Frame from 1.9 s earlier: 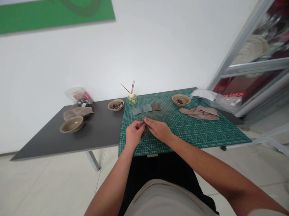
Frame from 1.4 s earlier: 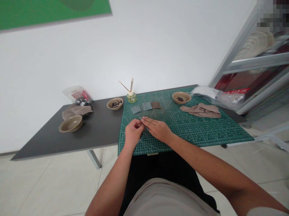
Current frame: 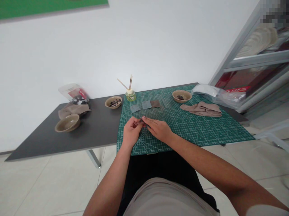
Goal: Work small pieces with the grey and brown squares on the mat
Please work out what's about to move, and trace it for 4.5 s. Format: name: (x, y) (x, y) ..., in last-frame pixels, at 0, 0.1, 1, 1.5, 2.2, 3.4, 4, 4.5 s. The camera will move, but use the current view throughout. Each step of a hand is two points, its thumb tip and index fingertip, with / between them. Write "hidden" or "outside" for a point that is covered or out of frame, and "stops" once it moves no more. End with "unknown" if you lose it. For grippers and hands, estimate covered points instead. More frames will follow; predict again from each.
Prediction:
worn grey sandpaper square: (143, 121) (144, 121) (147, 118) (141, 119) (141, 119) (145, 121) (149, 116) (147, 117)
left hand: (143, 123)/(140, 125) (143, 122)/(140, 124) (143, 121)/(141, 118) (142, 122)/(140, 127) (142, 122)/(140, 126) (143, 121)/(140, 125) (142, 120)/(140, 119) (142, 120)/(141, 115)
right hand: (148, 126)/(140, 119) (148, 125)/(141, 117) (150, 123)/(143, 114) (148, 127)/(139, 121) (148, 127)/(139, 121) (149, 125)/(142, 117) (152, 119)/(146, 113) (148, 118)/(143, 116)

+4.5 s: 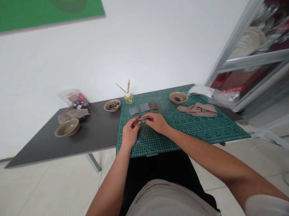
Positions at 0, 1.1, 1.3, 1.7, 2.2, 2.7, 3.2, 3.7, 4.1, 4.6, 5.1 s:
left hand: (140, 122)/(140, 117) (141, 124)/(141, 123) stops
right hand: (146, 120)/(141, 118) (143, 123)/(141, 122) (143, 122)/(141, 121) (143, 124)/(142, 122) stops

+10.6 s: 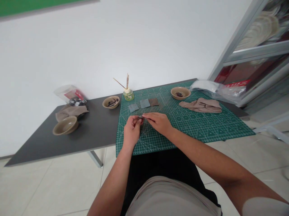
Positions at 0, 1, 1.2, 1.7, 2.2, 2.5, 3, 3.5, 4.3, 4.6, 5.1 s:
left hand: (141, 120)/(140, 118) (141, 122)/(138, 125) (141, 122)/(139, 125) (141, 121)/(139, 124) (140, 121)/(137, 122) (141, 121)/(139, 117) (141, 122)/(139, 126) (140, 121)/(139, 124) (141, 122)/(139, 126) (141, 122)/(139, 124) (141, 122)/(137, 120)
right hand: (147, 118)/(141, 117) (144, 124)/(137, 119) (145, 123)/(137, 119) (145, 123)/(137, 118) (147, 121)/(140, 115) (148, 119)/(142, 112) (144, 124)/(137, 120) (145, 123)/(138, 118) (145, 123)/(138, 118) (145, 124)/(138, 118) (146, 118)/(146, 112)

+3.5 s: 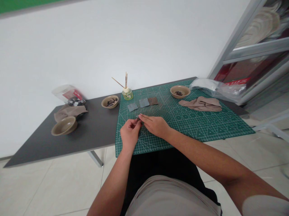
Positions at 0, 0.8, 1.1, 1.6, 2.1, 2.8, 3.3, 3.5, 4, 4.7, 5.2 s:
worn grey sandpaper square: (139, 118) (140, 119) (141, 121) (145, 118) (142, 118) (144, 122) stops
small dark workpiece: (137, 121) (138, 121) (138, 121) (139, 120) (139, 118) (147, 121) stops
left hand: (140, 121)/(139, 123) (141, 122)/(138, 125) (140, 121)/(138, 124) (140, 121)/(137, 120) (140, 120)/(140, 115) (143, 125)/(146, 121) (145, 126)/(145, 124) (145, 125)/(146, 120) (142, 125)/(146, 120) (146, 125)/(145, 121) (146, 126)/(146, 121)
right hand: (144, 122)/(138, 117) (145, 123)/(137, 117) (145, 123)/(138, 117) (145, 117)/(146, 111) (144, 121)/(143, 117) (147, 123)/(147, 123) (149, 123)/(149, 123) (148, 122)/(149, 123) (149, 125)/(150, 125) (149, 125)/(150, 126) (149, 124)/(147, 122)

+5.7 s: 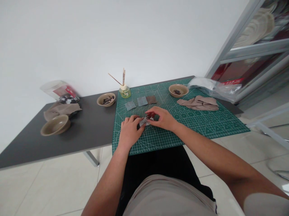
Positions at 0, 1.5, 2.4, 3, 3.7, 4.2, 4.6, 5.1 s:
right hand: (148, 121)/(145, 115) (148, 123)/(150, 121) (147, 122)/(146, 122) (150, 124)/(149, 124) (152, 123)/(152, 123) (153, 121)/(153, 121) (151, 122)/(151, 122) (151, 124)/(150, 124)

